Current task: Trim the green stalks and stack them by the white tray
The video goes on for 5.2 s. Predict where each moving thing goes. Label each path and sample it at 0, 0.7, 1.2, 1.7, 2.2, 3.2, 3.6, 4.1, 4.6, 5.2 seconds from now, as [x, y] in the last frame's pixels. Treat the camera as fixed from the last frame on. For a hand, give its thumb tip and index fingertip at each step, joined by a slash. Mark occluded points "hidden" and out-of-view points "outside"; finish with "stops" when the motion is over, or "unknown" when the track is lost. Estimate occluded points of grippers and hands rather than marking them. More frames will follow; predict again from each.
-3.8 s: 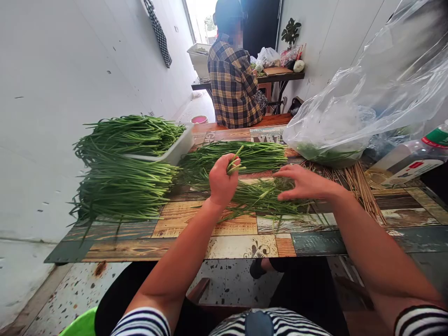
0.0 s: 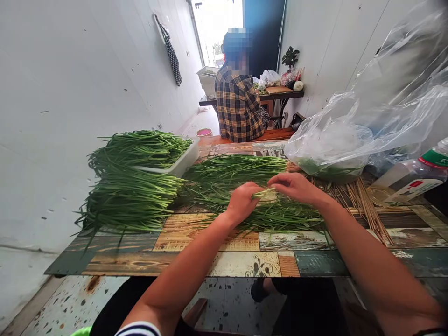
bunch of green stalks: [227, 197] [256, 197] [252, 192] [251, 192] [250, 195] [243, 186] [254, 192] [222, 191] [254, 192] [247, 186]
left hand: [260, 195]/[267, 194] [257, 195]/[262, 198] [258, 192]/[256, 199] [258, 192]/[253, 200] [257, 194]/[256, 199] [251, 183]/[253, 179] [255, 191]/[260, 185] [257, 193]/[259, 194] [251, 194]/[258, 191] [257, 189]/[255, 194]
right hand: [270, 189]/[269, 192] [268, 191]/[269, 196] [272, 181]/[282, 190] [276, 180]/[279, 190] [282, 169]/[289, 184] [279, 178]/[280, 185] [274, 186]/[275, 193] [268, 188]/[269, 193] [270, 189]/[269, 187] [283, 163]/[283, 175]

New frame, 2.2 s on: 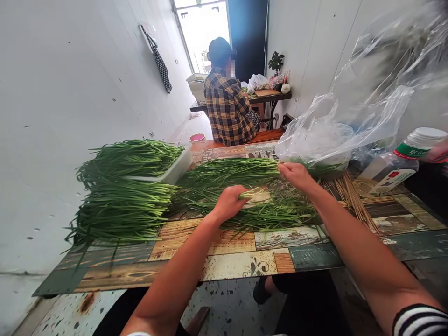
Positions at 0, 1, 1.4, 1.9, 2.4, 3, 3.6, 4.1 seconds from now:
bunch of green stalks: [244, 196] [236, 188] [247, 193] [216, 194] [248, 193] [240, 188] [235, 185] [219, 203]
left hand: [251, 195]/[250, 200] [244, 185]/[246, 181] [248, 192]/[253, 186] [250, 194]/[253, 195] [246, 195]/[252, 192] [250, 190]/[249, 195] [243, 182]/[244, 181] [223, 185]/[225, 179]
right hand: [273, 169]/[281, 183] [270, 178]/[272, 184] [265, 186]/[268, 193] [261, 188]/[262, 193] [263, 189]/[261, 187] [272, 163]/[274, 175] [276, 169]/[281, 179] [275, 174]/[276, 172]

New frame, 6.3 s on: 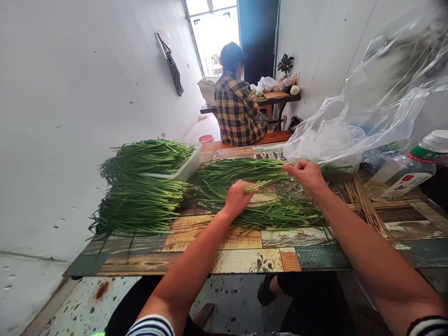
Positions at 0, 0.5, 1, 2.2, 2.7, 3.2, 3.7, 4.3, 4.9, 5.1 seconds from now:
bunch of green stalks: [250, 189] [243, 183] [235, 179] [247, 187] [255, 197] [254, 191] [232, 196] [227, 190] [224, 191] [228, 192]
left hand: [256, 189]/[258, 190] [247, 180]/[250, 183] [243, 176]/[244, 174] [253, 186]/[255, 189] [255, 198]/[263, 195] [253, 194]/[260, 191] [258, 202]/[266, 196] [257, 192]/[262, 183] [249, 193]/[259, 189] [257, 192]/[263, 190]

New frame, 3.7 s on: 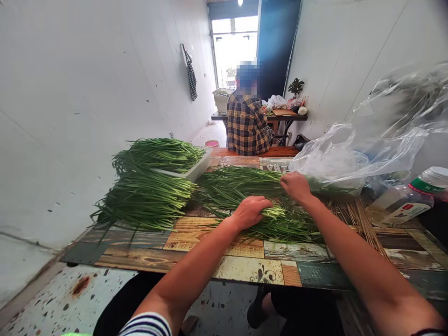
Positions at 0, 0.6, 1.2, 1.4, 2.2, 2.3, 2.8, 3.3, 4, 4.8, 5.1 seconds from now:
bunch of green stalks: [237, 203] [235, 196] [231, 197] [236, 198] [234, 199] [236, 200] [264, 205] [260, 201] [261, 205] [265, 211] [243, 190]
left hand: [262, 212]/[270, 208] [263, 202]/[268, 194] [254, 202]/[264, 199] [263, 202]/[269, 201] [265, 203]/[269, 200] [267, 204]/[271, 202] [265, 204]/[270, 205] [263, 201]/[258, 209] [263, 203]/[267, 203] [262, 208]/[269, 206] [245, 185]/[252, 184]
right hand: [281, 183]/[279, 182] [278, 199]/[274, 199] [287, 188]/[282, 198] [276, 198]/[274, 206] [276, 203]/[271, 201] [276, 205]/[270, 201] [282, 202]/[279, 203] [280, 199]/[274, 192] [283, 188]/[281, 194] [273, 200]/[285, 210] [285, 189]/[287, 199]

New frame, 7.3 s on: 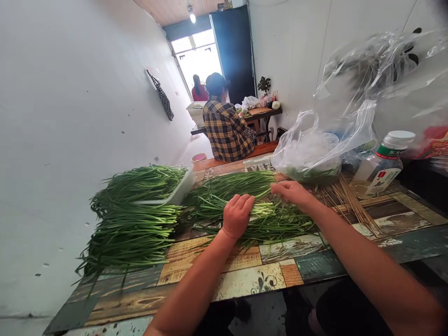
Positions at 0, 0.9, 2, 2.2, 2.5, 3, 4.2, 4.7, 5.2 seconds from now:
bunch of green stalks: [221, 207] [220, 209] [224, 210] [251, 209] [249, 206] [251, 209] [238, 201] [252, 210] [235, 197]
left hand: [248, 205]/[256, 199] [241, 209]/[250, 193] [250, 207]/[259, 200] [253, 207]/[261, 203] [251, 207]/[258, 204] [251, 205]/[258, 204] [241, 200]/[243, 191] [251, 211]/[258, 208] [240, 196]/[243, 195]
right hand: [269, 184]/[279, 195] [278, 184]/[274, 185] [261, 196]/[259, 192] [261, 202]/[261, 203] [273, 184]/[269, 187] [265, 189]/[264, 196] [266, 192]/[264, 195] [265, 201]/[262, 203] [278, 187]/[277, 189]

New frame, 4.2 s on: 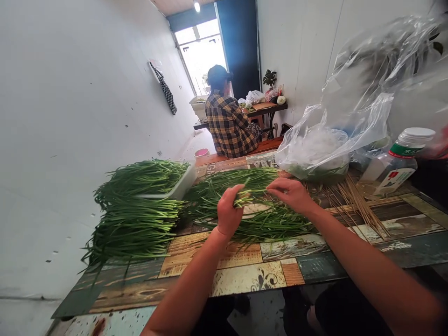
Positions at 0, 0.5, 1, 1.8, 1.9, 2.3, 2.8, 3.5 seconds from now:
bunch of green stalks: [240, 198] [254, 207] [237, 194] [251, 202] [251, 202] [251, 204] [251, 202] [248, 199]
left hand: [243, 197]/[245, 189] [252, 208]/[260, 206] [242, 193]/[245, 192] [254, 203]/[259, 201] [255, 203]/[259, 201] [256, 205]/[261, 202] [252, 204]/[255, 207] [254, 202]/[255, 204]
right hand: [269, 190]/[267, 192] [267, 199]/[264, 201] [281, 185]/[280, 187] [265, 199]/[265, 197] [264, 201]/[264, 199] [266, 203]/[266, 205] [263, 200]/[261, 199] [272, 186]/[280, 193]

